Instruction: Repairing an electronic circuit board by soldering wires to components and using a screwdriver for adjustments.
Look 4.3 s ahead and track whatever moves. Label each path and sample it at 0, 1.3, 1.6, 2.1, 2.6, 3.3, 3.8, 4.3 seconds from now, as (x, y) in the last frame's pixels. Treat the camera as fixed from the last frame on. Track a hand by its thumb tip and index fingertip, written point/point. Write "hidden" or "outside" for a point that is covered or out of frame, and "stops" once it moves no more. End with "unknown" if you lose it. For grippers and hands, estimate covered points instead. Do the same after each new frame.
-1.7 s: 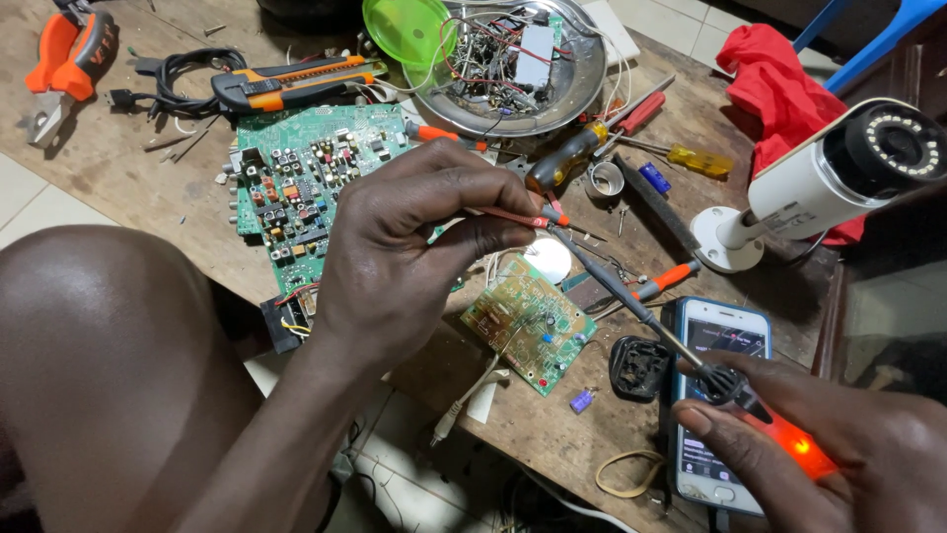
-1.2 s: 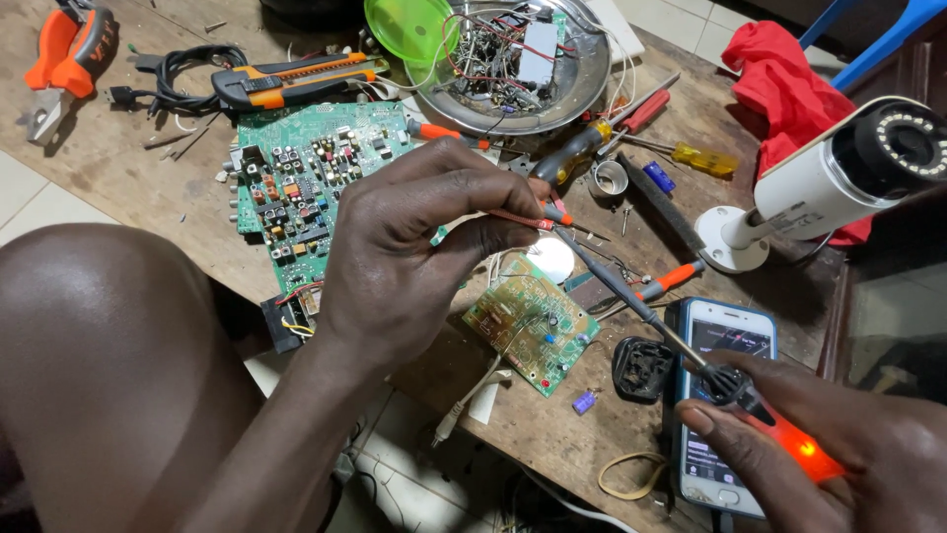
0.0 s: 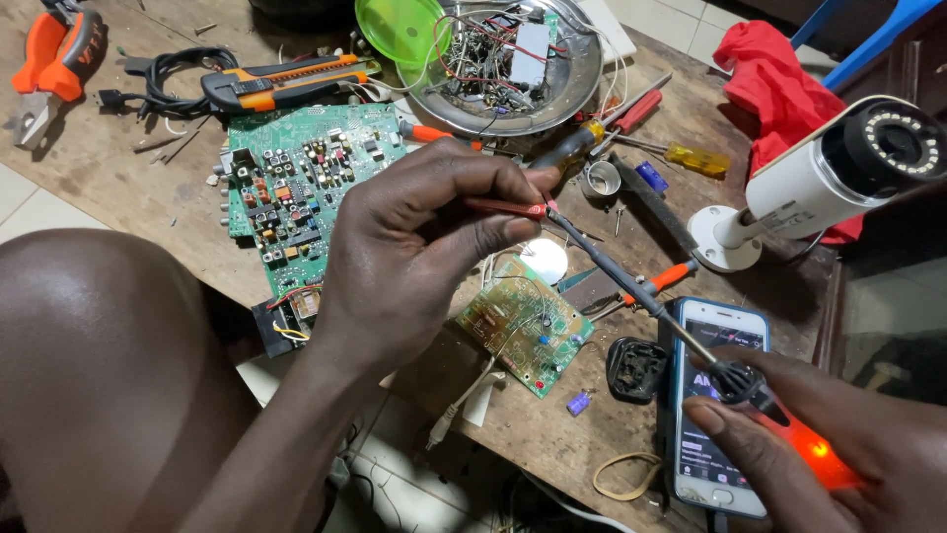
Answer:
soldering iron with glowing red handle: (732, 381) (744, 380) (745, 378) (751, 383) (756, 387) (906, 334) (792, 349) (844, 313)
flat red phone battery: (507, 207) (520, 212) (519, 211) (519, 213) (519, 218) (525, 194) (506, 177) (505, 178)
left hand: (528, 233)/(529, 202) (538, 236)/(542, 202) (538, 233)/(541, 200) (538, 238)/(544, 208) (540, 240)/(546, 211) (528, 215)/(528, 174) (511, 197)/(505, 159) (508, 201)/(504, 163)
right hand: (712, 418)/(722, 366) (723, 420)/(728, 367) (727, 420)/(728, 370) (729, 427)/(734, 368) (750, 442)/(738, 365) (868, 360)/(854, 402) (781, 420)/(815, 407) (799, 384)/(798, 349)

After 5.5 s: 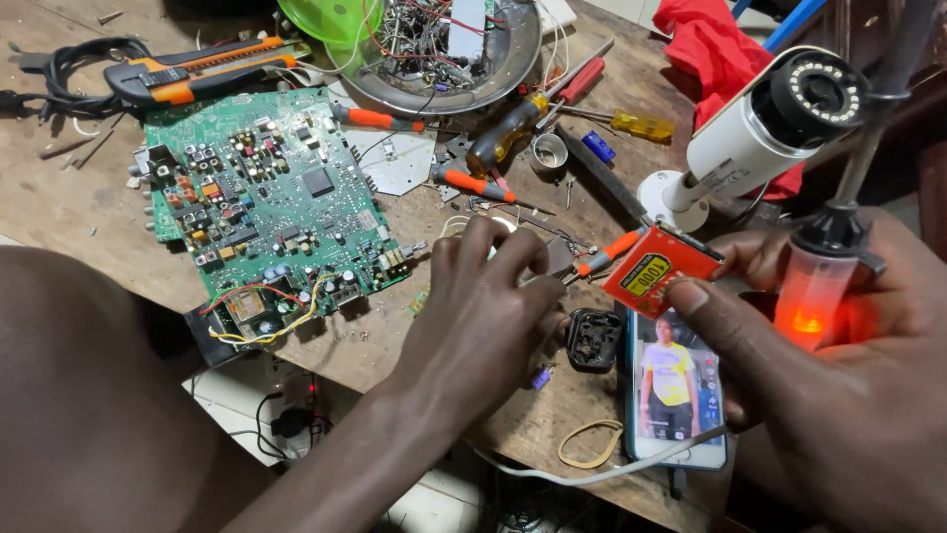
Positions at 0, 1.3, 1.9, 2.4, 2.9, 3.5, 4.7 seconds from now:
soldering iron with glowing red handle: (833, 225) (685, 266) (671, 266) (697, 246) (699, 226) (707, 219) (711, 215)
flat red phone battery: (661, 271) (569, 252) (561, 251) (558, 256) (554, 261) (559, 263) (569, 272)
thin white wire: (457, 224) (543, 290) (530, 297) (533, 307) (570, 274) stops
left hand: (561, 314)/(553, 299) (541, 273)/(548, 259) (542, 276)/(543, 270) (551, 283)/(545, 281) (564, 298)/(555, 300) (562, 297)/(554, 300) (553, 300)/(551, 296)
right hand: (698, 308)/(757, 276) (578, 293)/(634, 295) (572, 297)/(621, 289) (587, 293)/(643, 301) (600, 278)/(603, 272) (604, 271)/(610, 268) (610, 279)/(625, 277)

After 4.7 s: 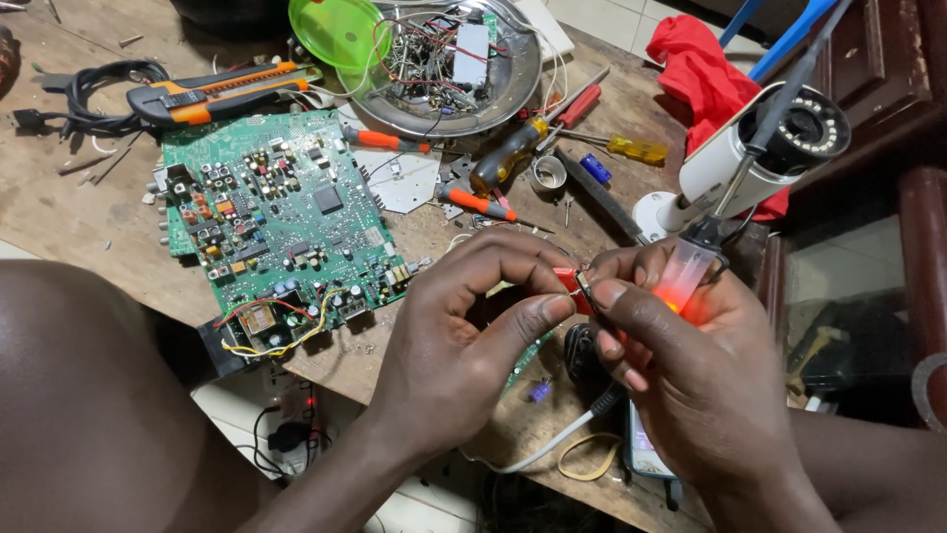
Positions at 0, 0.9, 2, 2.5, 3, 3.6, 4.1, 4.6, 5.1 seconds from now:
flat red phone battery: (571, 287) (567, 284) (563, 276) (559, 277) (561, 277) (558, 277) (561, 281) (542, 289) (545, 289)
left hand: (557, 314)/(555, 311) (554, 316)/(556, 311) (560, 309)/(558, 306) (561, 313)/(554, 314) (564, 315)/(555, 313) (562, 314)/(551, 315) (558, 310)/(544, 295) (558, 313)/(563, 289) (559, 311)/(567, 290)

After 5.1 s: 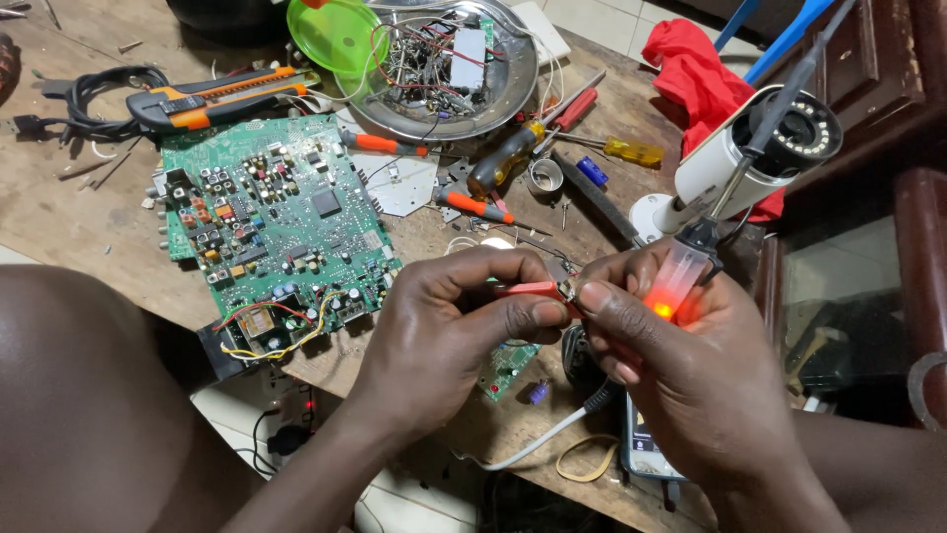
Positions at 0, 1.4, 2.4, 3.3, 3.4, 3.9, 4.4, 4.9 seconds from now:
soldering iron with glowing red handle: (701, 234) (668, 363) (675, 368) (681, 371) (686, 374) (690, 378) (694, 379) (707, 387)
flat red phone battery: (539, 292) (445, 222) (448, 229) (447, 233) (448, 236) (450, 240) (449, 240) (449, 252)
thin white wire: (568, 296) (463, 270) (462, 279) (458, 283) (459, 283) hidden hidden hidden
left hand: (552, 313)/(559, 292) (465, 238)/(469, 217) (469, 250)/(470, 229) (469, 253)/(473, 236) (470, 254)/(472, 241) (472, 265)/(470, 244) (473, 264)/(470, 247) (465, 276)/(470, 252)
right hand: (596, 299)/(614, 297) (665, 399)/(647, 347) (676, 398)/(654, 353) (687, 400)/(664, 354) (691, 405)/(666, 355) (693, 411)/(667, 368) (694, 413)/(670, 373) (699, 412)/(672, 385)

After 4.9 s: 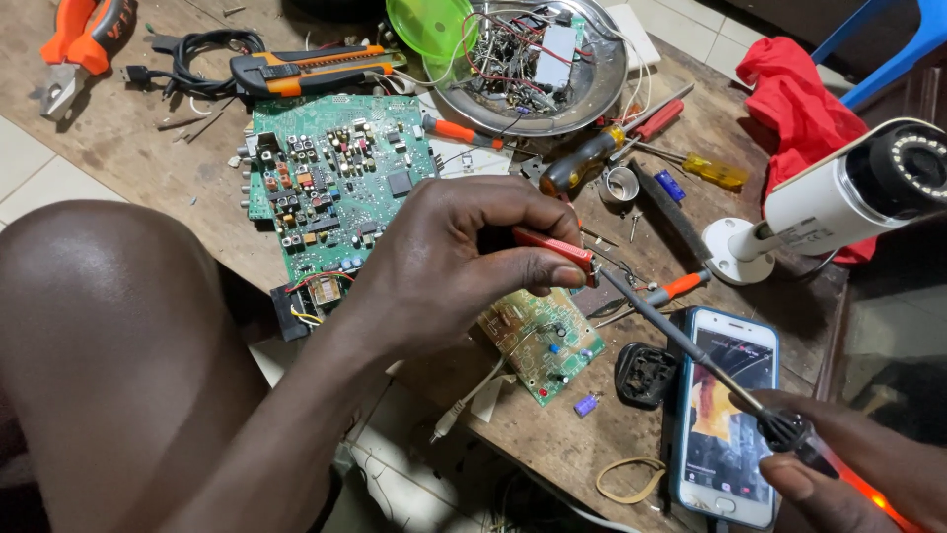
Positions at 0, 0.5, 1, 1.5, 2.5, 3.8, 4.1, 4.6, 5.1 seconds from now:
soldering iron with glowing red handle: (780, 429) (770, 433) (758, 442) (756, 436) (746, 432) (749, 421) (756, 419) (758, 414) (759, 412)
right hand: (770, 455)/(736, 420) (769, 463)/(738, 421) (756, 474)/(737, 435) (753, 478)/(745, 427) (743, 470)/(734, 435) (756, 466)/(731, 429) (750, 444)/(727, 408) (757, 438)/(729, 404) (757, 448)/(726, 415)

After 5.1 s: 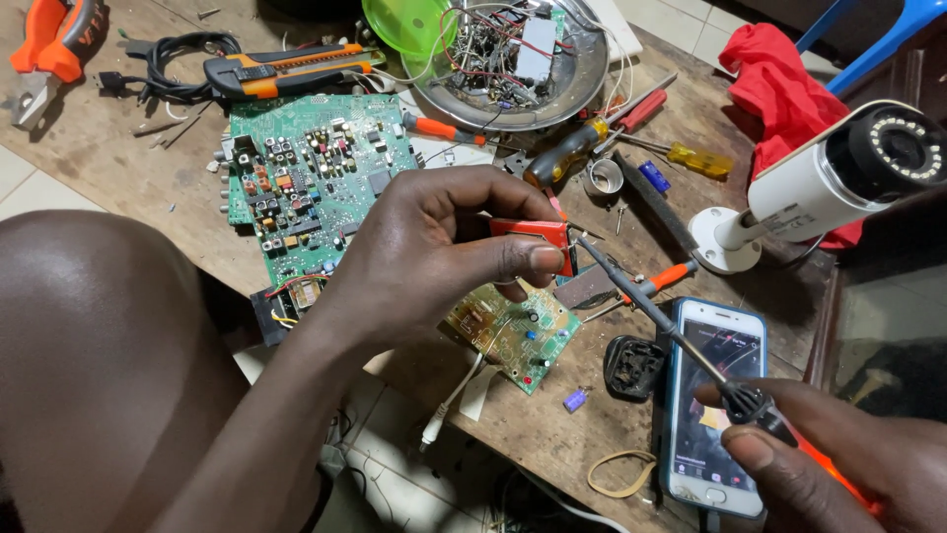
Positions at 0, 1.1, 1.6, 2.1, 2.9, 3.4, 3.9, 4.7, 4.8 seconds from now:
soldering iron with glowing red handle: (743, 403) (703, 300) (700, 288) (699, 288) (692, 329) (667, 353) (670, 358) (681, 366) (682, 368)
flat red phone battery: (533, 237) (593, 306) (594, 304) (596, 308) (530, 218) (505, 203) (503, 211) (496, 220) (498, 221)
thin white wire: (565, 258) (630, 320) (633, 320) (636, 325) (538, 264) (518, 252) (523, 253) (514, 269) (514, 270)
left hand: (553, 260)/(557, 231) (615, 335)/(614, 306) (618, 343)/(614, 312) (620, 341)/(617, 320) (541, 227)/(550, 209) (517, 205)/(525, 185) (523, 219)/(529, 194) (528, 238)/(532, 218) (527, 242)/(532, 224)
right hand: (741, 439)/(712, 408) (649, 353)/(648, 314) (661, 343)/(646, 321) (658, 352)/(647, 334) (677, 366)/(684, 409) (670, 401)/(676, 442) (669, 406)/(690, 447) (682, 416)/(693, 432) (686, 418)/(691, 437)

